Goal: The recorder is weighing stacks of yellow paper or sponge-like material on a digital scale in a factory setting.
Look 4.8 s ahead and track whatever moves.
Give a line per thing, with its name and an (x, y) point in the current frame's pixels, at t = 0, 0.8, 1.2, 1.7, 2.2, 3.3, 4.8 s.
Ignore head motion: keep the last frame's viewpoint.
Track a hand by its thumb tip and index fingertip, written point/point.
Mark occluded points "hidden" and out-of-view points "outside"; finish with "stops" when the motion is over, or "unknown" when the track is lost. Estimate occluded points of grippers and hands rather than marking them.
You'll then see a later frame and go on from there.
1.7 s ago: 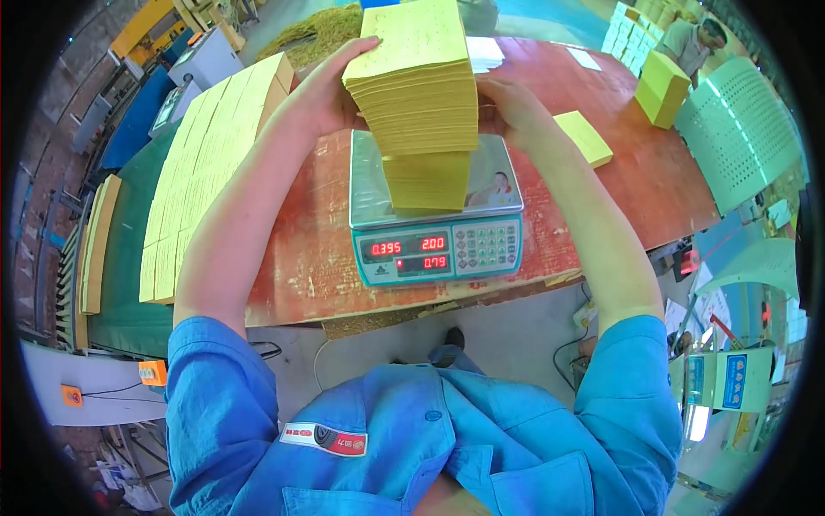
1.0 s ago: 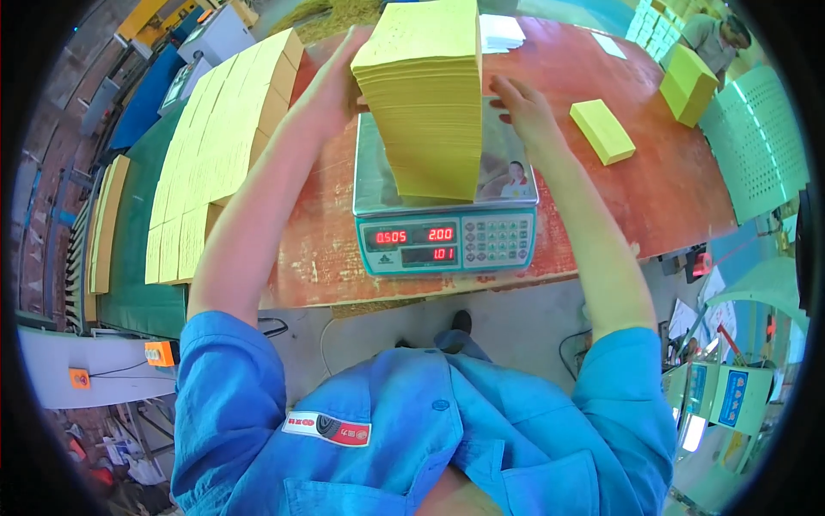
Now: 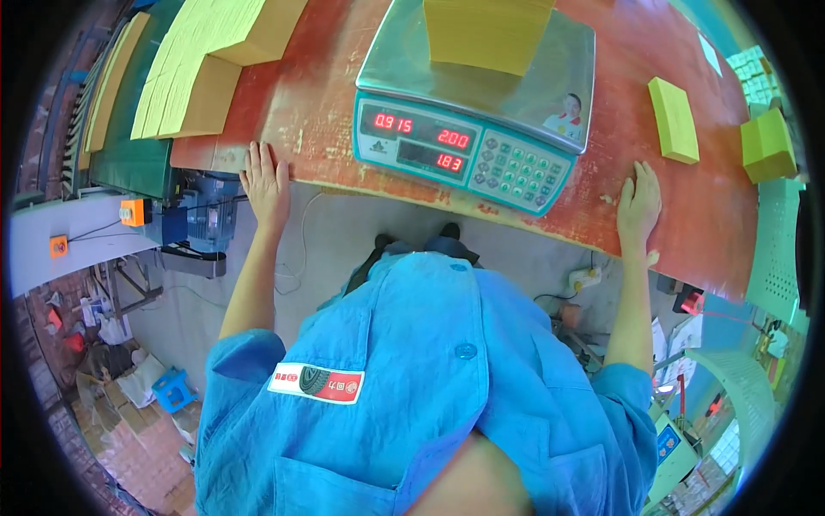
left hand: (283, 165)/(262, 145) (282, 153)/(268, 137) (297, 42)/(295, 33) outside outside outside unknown
right hand: (630, 183)/(639, 165) (633, 187)/(639, 169) (619, 209)/(628, 190) (623, 215)/(634, 197) unknown

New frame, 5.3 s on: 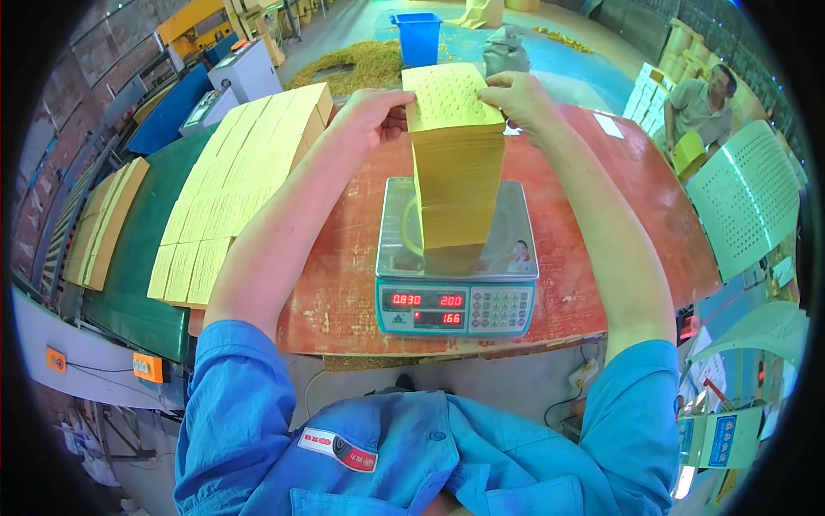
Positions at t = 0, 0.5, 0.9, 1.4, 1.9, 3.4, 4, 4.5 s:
thin bundle of yellow sheets: hidden hidden hidden hidden hidden (347, 189) (378, 365) (388, 183)
left hand: (414, 95)/(415, 101) (365, 133)/(370, 133) (306, 339)/(290, 323) (307, 340)/(294, 329) (360, 186)/(357, 174) (331, 180)/(333, 175) (389, 405)/(387, 394) (342, 208)/(351, 210)
right hand: (479, 95)/(481, 89) (521, 126)/(522, 115) (581, 281)/(583, 268) (573, 294)/(574, 281) (577, 295)/(576, 283) (585, 293)/(583, 283) (397, 367)/(388, 359) (454, 199)/(447, 169)

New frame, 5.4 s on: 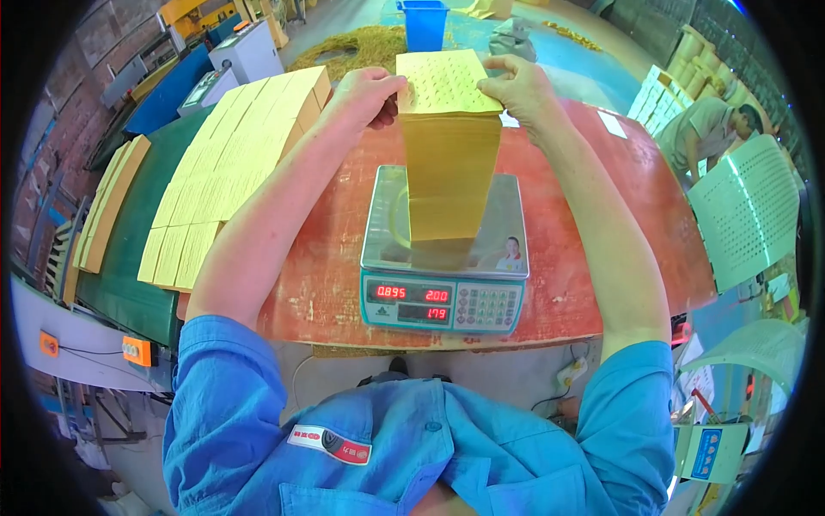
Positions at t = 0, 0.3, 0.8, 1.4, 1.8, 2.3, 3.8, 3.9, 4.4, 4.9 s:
tall yellow paper stack: (449, 155) (449, 155) (449, 155) (449, 155) (449, 155) (432, 172) (667, 198) (671, 188) (690, 176) (690, 176)
left hand: (404, 83)/(398, 100) (408, 77)/(399, 95) (353, 97)/(367, 117) (250, 241)/(273, 248) (309, 104)/(332, 127) (403, 108)/(410, 122) (673, 175)/(661, 182) (681, 169)/(665, 175) (703, 152)/(689, 155) (670, 192)/(655, 171)
right hand: (478, 84)/(483, 68) (487, 92)/(489, 79) (528, 128)/(522, 119) (558, 208)/(552, 201) (510, 147)/(497, 145) (480, 157)/(467, 149) (680, 227)/(675, 229) (693, 234)/(690, 234) (675, 258)/(679, 253) (678, 259)/(679, 253)

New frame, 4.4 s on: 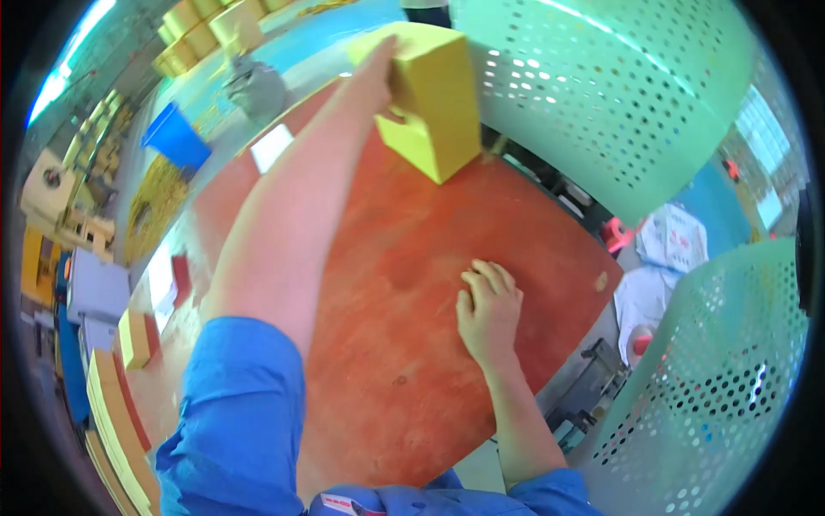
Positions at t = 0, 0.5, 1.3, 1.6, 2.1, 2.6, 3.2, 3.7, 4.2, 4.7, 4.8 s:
tall yellow paper stack: (425, 97) (408, 106) stops
yellow paper stack: (143, 484) (143, 484) (149, 472) (172, 502) outside (161, 486) stops
yellow paper stack: hidden hidden (123, 465) (123, 465) (123, 465) (123, 465) (131, 437) outside outside outside outside
left hand: (405, 38)/(402, 62) (221, 380)/(213, 317) (148, 467)/(133, 457) (182, 510)/(159, 493) outside (162, 493)/(160, 478) (130, 429)/(116, 423) outside/(172, 505) outside outside outside
right hand: (468, 293)/(471, 277) (496, 259)/(493, 243) outside outside outside (169, 508)/(140, 493) outside outside/(155, 506) outside outside outside

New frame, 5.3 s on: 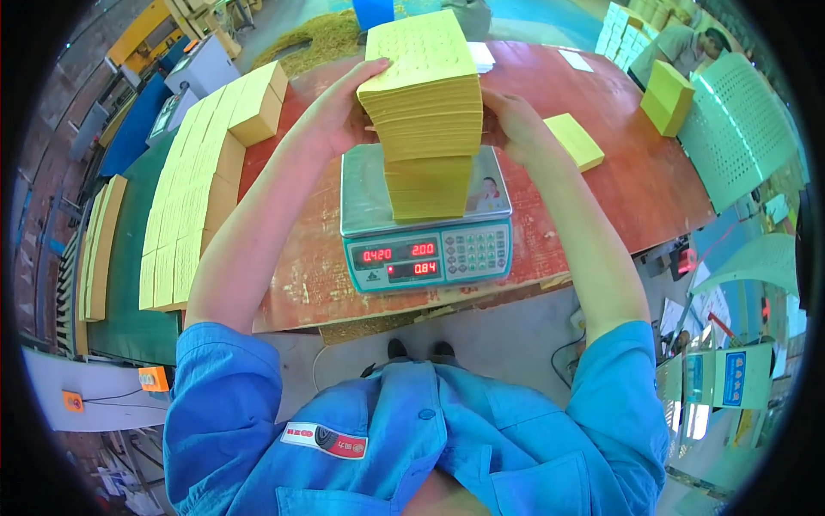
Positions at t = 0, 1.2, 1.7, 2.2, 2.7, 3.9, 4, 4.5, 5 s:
thin bundle of yellow sheets: hidden hidden hidden hidden (369, 57) (352, 70) (325, 97) (309, 281) (336, 320)
left hand: (384, 60)/(394, 74) (321, 133)/(343, 128) (300, 284)/(279, 266) (298, 285)/(277, 267) (319, 163)/(316, 158) (347, 68)/(344, 70) (317, 95)/(315, 95) (306, 322)/(304, 315) (327, 355)/(310, 339)
right hand: (473, 84)/(456, 100) (501, 106)/(489, 106) (566, 218)/(572, 201) (566, 217)/(571, 199) (577, 229)/(579, 211) (578, 237)/(581, 222) (579, 233)/(581, 214) (497, 275)/(487, 269) (359, 325)/(352, 321)

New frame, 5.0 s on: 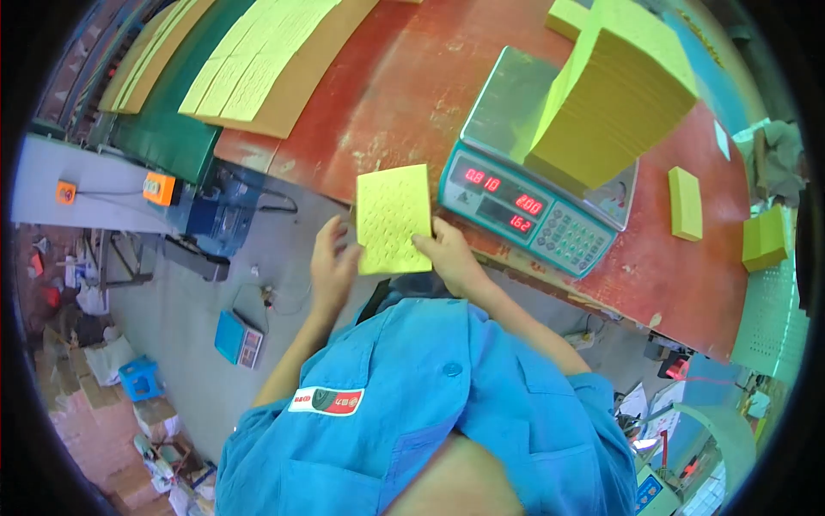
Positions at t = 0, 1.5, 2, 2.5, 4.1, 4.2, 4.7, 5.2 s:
thin bundle of yellow sheets: (393, 219) (616, 24) (607, 16) hidden hidden hidden hidden hidden
thin bundle of yellow sheets: hidden hidden hidden hidden (573, 16) (567, 10) (420, 87) (392, 223)
left hand: (361, 249)/(352, 224) outside/(583, 6) (419, 76)/(425, 81) (346, 207)/(351, 216) (573, 29)/(572, 30) (561, 18)/(560, 19) (390, 110)/(398, 102) (380, 274)/(386, 262)
right hand: (411, 237)/(406, 228) (666, 53)/(673, 51) (680, 186)/(678, 178) (635, 253)/(638, 244) (629, 272)/(636, 268) (625, 270)/(633, 265) (643, 256)/(647, 246) (417, 245)/(409, 245)

